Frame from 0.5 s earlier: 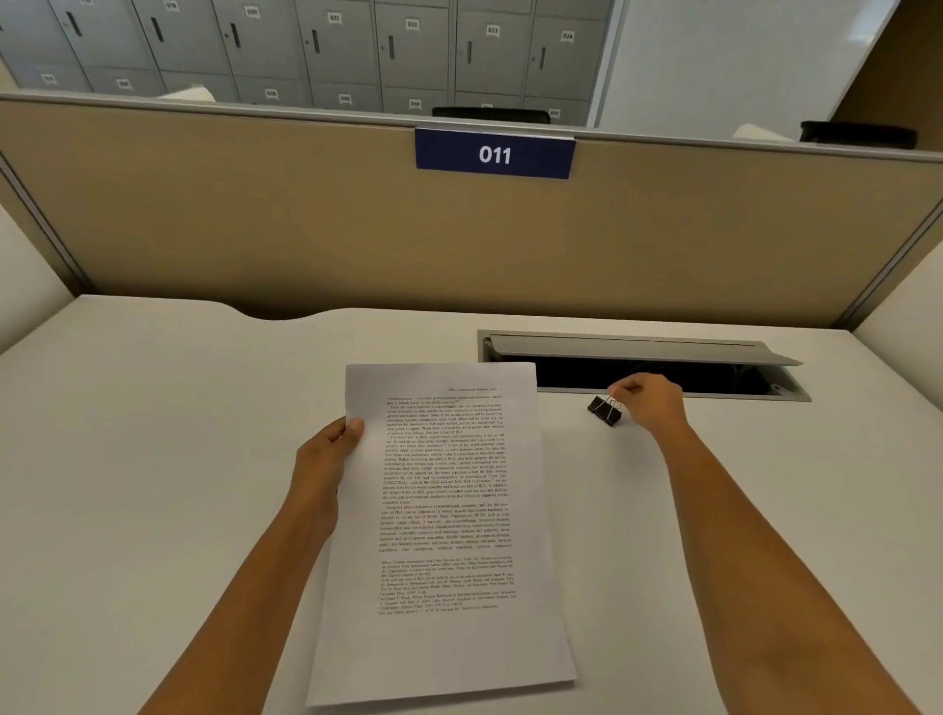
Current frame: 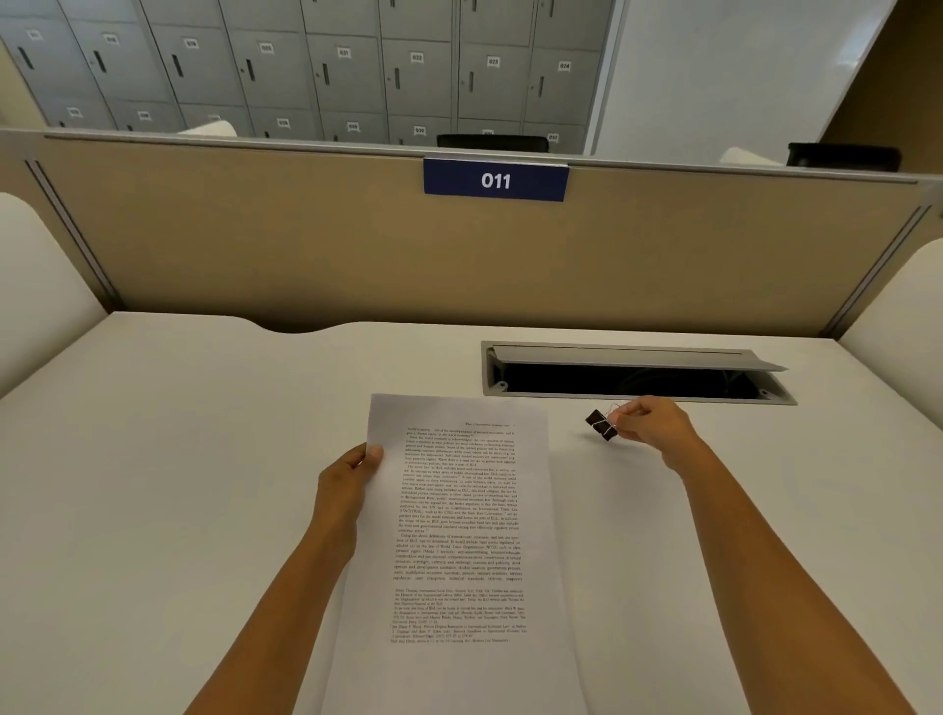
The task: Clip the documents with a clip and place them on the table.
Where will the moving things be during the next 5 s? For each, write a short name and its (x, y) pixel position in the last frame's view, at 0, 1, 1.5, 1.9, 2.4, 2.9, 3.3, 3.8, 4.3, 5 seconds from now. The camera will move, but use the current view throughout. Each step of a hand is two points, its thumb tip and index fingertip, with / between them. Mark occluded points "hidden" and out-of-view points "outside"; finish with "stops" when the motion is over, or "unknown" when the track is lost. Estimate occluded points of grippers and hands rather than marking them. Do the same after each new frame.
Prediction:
stack of printed documents: (457, 543) (469, 665) (479, 692) (476, 691) (483, 650) (441, 555) (457, 460) (429, 438) (409, 399) (417, 387)
black binder clip: (601, 425) (500, 477) (462, 492) (461, 504) (402, 450) (303, 392) (377, 322) (367, 327) (361, 289) (379, 317)
left hand: (382, 446)/(395, 452) (375, 538)/(398, 535) (397, 558)/(414, 539) (409, 563)/(421, 533) (369, 526)/(394, 513) (308, 456)/(329, 450) (370, 502)/(368, 479) (358, 504)/(340, 479) (343, 459)/(334, 436) (359, 420)/(341, 406)
right hand: (611, 417)/(615, 420) (525, 507)/(523, 453) (493, 500)/(480, 459) (491, 509)/(471, 473) (566, 460)/(621, 379) (546, 673)/(547, 607) (528, 570)/(541, 528) (485, 524)/(501, 491) (454, 468)/(473, 442) (463, 433)/(489, 404)

